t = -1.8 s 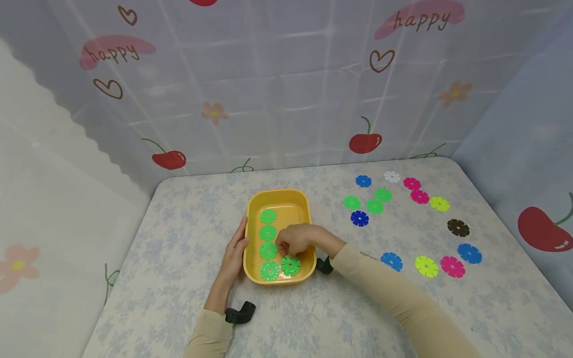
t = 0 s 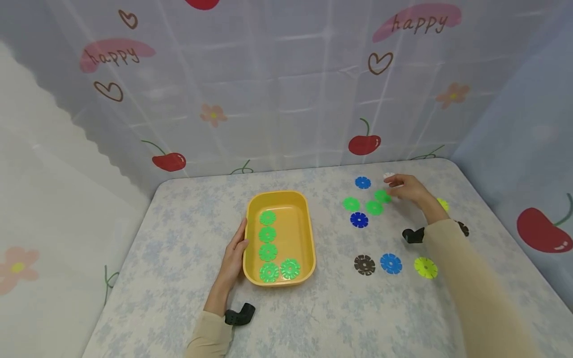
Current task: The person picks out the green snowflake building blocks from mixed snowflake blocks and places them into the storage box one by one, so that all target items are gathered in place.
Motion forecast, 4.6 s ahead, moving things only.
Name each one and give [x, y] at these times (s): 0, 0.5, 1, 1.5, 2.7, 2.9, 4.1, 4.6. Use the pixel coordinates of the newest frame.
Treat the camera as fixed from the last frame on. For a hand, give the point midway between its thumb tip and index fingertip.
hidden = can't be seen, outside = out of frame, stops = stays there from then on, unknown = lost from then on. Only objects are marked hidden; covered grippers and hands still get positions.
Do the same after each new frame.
green snowflake block: [382, 196] [382, 196] [383, 195] [384, 193] [292, 218] [282, 229] [286, 248] [287, 249]
right hand: [387, 186] [386, 194] [388, 195] [391, 189] [296, 212] [286, 222] [289, 242] [291, 242]

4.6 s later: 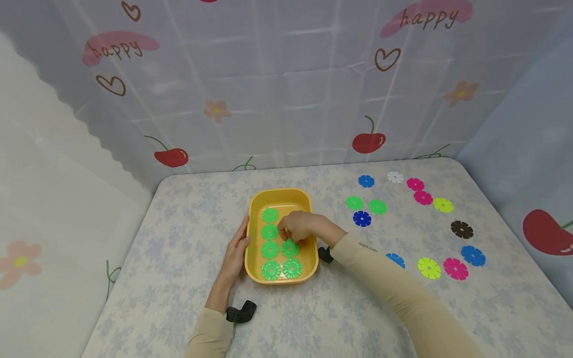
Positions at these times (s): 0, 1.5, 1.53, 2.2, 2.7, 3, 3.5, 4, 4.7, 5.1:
green snowflake block: [378, 207] [378, 207] [378, 207] [378, 206] [381, 204] [381, 201] [351, 201] [301, 204] [284, 218] [287, 224]
right hand: [294, 240] [386, 196] [386, 196] [381, 205] [386, 200] [386, 197] [356, 196] [306, 199] [288, 212] [290, 215]

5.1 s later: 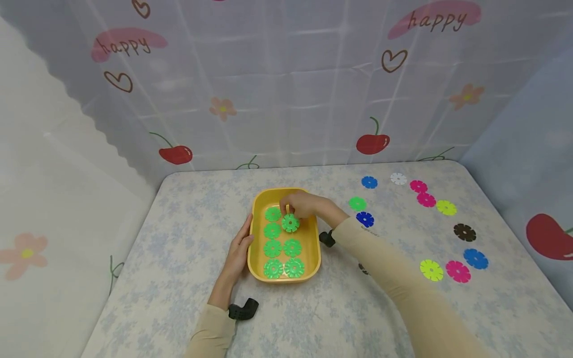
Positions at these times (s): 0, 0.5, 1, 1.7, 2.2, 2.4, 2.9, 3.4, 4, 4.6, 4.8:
green snowflake block: [357, 204] [357, 204] [357, 204] [357, 204] [357, 204] [357, 204] [357, 204] [358, 204] [358, 202] [360, 197] [356, 191]
right hand: [293, 214] [293, 218] [292, 221] [289, 213] [326, 193] [349, 186] [364, 195] [362, 200] [363, 200] [367, 192] [363, 187]

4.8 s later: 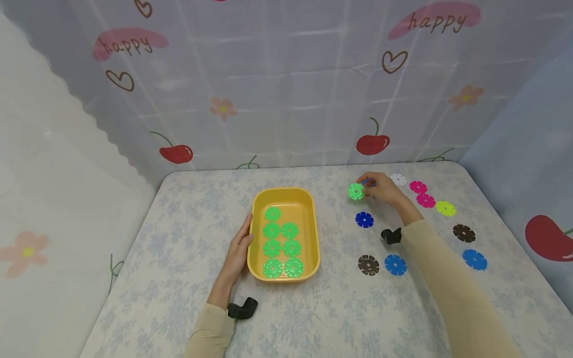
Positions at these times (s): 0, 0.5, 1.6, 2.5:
green snowflake block: [355, 191] [320, 187] [289, 209] [290, 213]
right hand: [362, 187] [324, 182] [292, 202] [291, 205]

